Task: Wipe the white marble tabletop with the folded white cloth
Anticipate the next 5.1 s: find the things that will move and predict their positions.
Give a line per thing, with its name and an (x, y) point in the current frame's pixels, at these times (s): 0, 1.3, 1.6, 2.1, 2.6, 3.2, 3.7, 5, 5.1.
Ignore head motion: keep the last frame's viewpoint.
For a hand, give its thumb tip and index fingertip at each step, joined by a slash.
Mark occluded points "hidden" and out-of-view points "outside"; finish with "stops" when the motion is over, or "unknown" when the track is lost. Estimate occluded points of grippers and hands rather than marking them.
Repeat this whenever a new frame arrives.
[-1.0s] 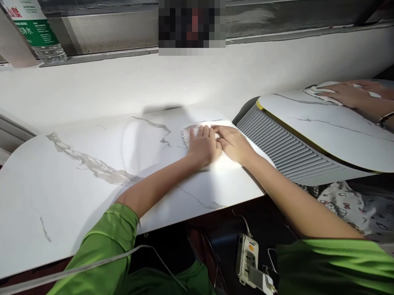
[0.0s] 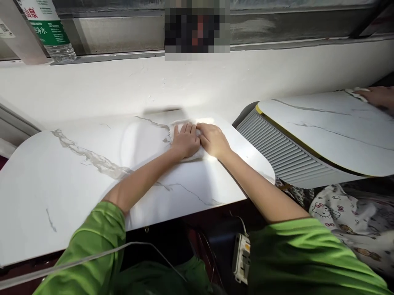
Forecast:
folded white cloth: (195, 141) (177, 127) (176, 143) (171, 189) (157, 135) (150, 164) (133, 192) (108, 202) (105, 187)
left hand: (196, 136)/(194, 127) (178, 122)/(177, 115) (176, 138)/(175, 128) (172, 185)/(172, 166) (156, 131)/(157, 122) (148, 159)/(151, 146) (129, 185)/(132, 167) (102, 198)/(106, 177) (98, 185)/(102, 167)
right hand: (200, 137)/(192, 130) (183, 122)/(176, 119) (181, 138)/(174, 132) (178, 183)/(171, 168) (161, 129)/(156, 127) (154, 156)/(151, 147) (136, 182)/(131, 171) (106, 197)/(104, 178) (103, 182)/(100, 168)

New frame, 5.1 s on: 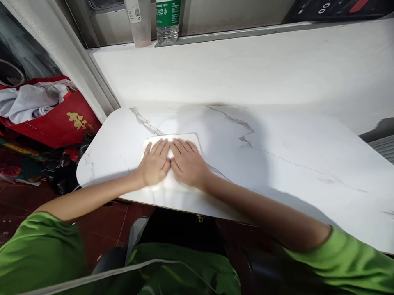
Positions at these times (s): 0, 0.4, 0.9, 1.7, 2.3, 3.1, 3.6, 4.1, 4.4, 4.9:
folded white cloth: (171, 162) (167, 121) (151, 143) (124, 133) (138, 130) (169, 132) (175, 117) (205, 166) (215, 177) (214, 117)
left hand: (167, 158)/(170, 143) (164, 116)/(169, 109) (146, 139)/(149, 128) (121, 130)/(125, 122) (135, 128)/(140, 119) (168, 129)/(172, 118) (174, 114)/(178, 107) (207, 166)/(208, 148) (220, 175)/(222, 155) (213, 114)/(219, 108)
right hand: (172, 157)/(168, 144) (169, 116)/(167, 112) (150, 139)/(150, 128) (123, 129)/(124, 122) (138, 126)/(139, 118) (171, 124)/(166, 121) (180, 109)/(175, 111) (212, 160)/(203, 147) (223, 168)/(214, 152) (219, 113)/(212, 111)

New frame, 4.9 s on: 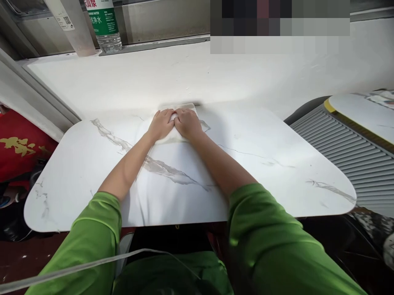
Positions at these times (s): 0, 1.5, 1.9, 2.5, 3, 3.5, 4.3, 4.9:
folded white cloth: (175, 123) (229, 127) (223, 123) (212, 186) (200, 144) (192, 119) (174, 194) (159, 131)
left hand: (173, 120)/(177, 113) (234, 122)/(233, 113) (227, 117)/(227, 109) (214, 181)/(215, 162) (201, 137)/(200, 126) (189, 111)/(191, 105) (172, 189)/(176, 169) (155, 126)/(159, 118)
right hand: (178, 118)/(173, 117) (238, 120)/(230, 117) (232, 116)/(223, 111) (218, 181)/(211, 160) (206, 138)/(200, 128) (195, 113)/(190, 106) (175, 191)/(174, 168) (160, 127)/(159, 119)

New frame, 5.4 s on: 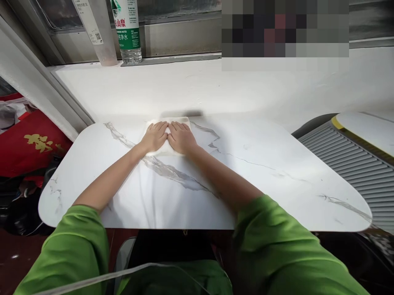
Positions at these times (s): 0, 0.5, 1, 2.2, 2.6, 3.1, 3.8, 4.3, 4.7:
folded white cloth: (167, 137) (148, 197) (139, 141) (84, 181) (106, 140) (115, 144) (144, 161) (149, 133) (169, 171)
left hand: (165, 134)/(169, 125) (145, 193)/(150, 173) (135, 138)/(139, 129) (81, 177)/(89, 161) (102, 138)/(109, 129) (110, 143)/(115, 132) (140, 158)/(142, 145) (146, 130)/(150, 122) (167, 168)/(167, 152)
right hand: (170, 135)/(169, 125) (149, 195)/(146, 174) (139, 138)/(138, 130) (82, 179)/(88, 161) (105, 137)/(107, 130) (114, 142)/(116, 132) (144, 158)/(142, 146) (151, 130)/(150, 124) (171, 167)/(166, 153)

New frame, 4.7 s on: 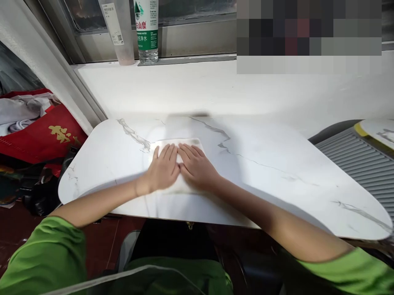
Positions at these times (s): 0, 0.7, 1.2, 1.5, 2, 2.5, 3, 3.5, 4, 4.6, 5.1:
folded white cloth: (178, 166) (198, 136) (208, 137) (253, 180) (279, 152) (249, 124) (234, 174) (222, 154) (216, 126) (202, 190) (189, 128)
left hand: (177, 163)/(177, 148) (199, 132)/(199, 122) (208, 135)/(207, 125) (259, 178)/(253, 157) (282, 148)/(284, 136) (251, 119)/(253, 111) (237, 171)/(239, 155) (224, 150)/(225, 137) (217, 121)/(218, 113) (206, 187)/(208, 167) (187, 125)/(189, 116)
right hand: (180, 163)/(176, 149) (202, 129)/(197, 123) (213, 132)/(207, 125) (262, 175)/(250, 157) (288, 146)/(277, 136) (256, 116)/(247, 116) (241, 168)/(237, 152) (229, 147)/(223, 137) (222, 119)/(216, 116) (207, 186)/(201, 165) (190, 125)/(188, 116)

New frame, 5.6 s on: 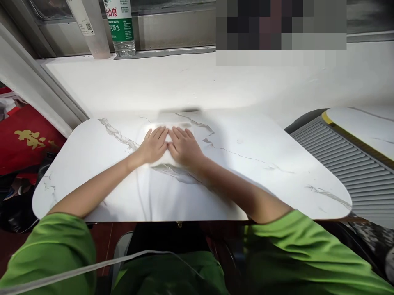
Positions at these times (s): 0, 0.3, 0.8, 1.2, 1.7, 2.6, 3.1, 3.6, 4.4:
folded white cloth: (168, 146) (156, 196) (148, 132) (146, 131) (97, 187) (97, 136) (121, 179) (134, 151) (149, 166)
left hand: (166, 142)/(168, 131) (154, 190)/(157, 169) (144, 127)/(148, 118) (142, 127)/(146, 118) (90, 179)/(98, 162) (95, 133)/(100, 125) (117, 176)/(121, 159) (129, 148)/(133, 136) (146, 162)/(147, 148)
right hand: (169, 143)/(168, 132) (157, 192)/(155, 171) (147, 128)/(146, 120) (146, 128)/(146, 120) (90, 184)/(97, 162) (96, 134)/(100, 125) (120, 177)/(118, 161) (136, 146)/(131, 141) (151, 162)/(148, 149)

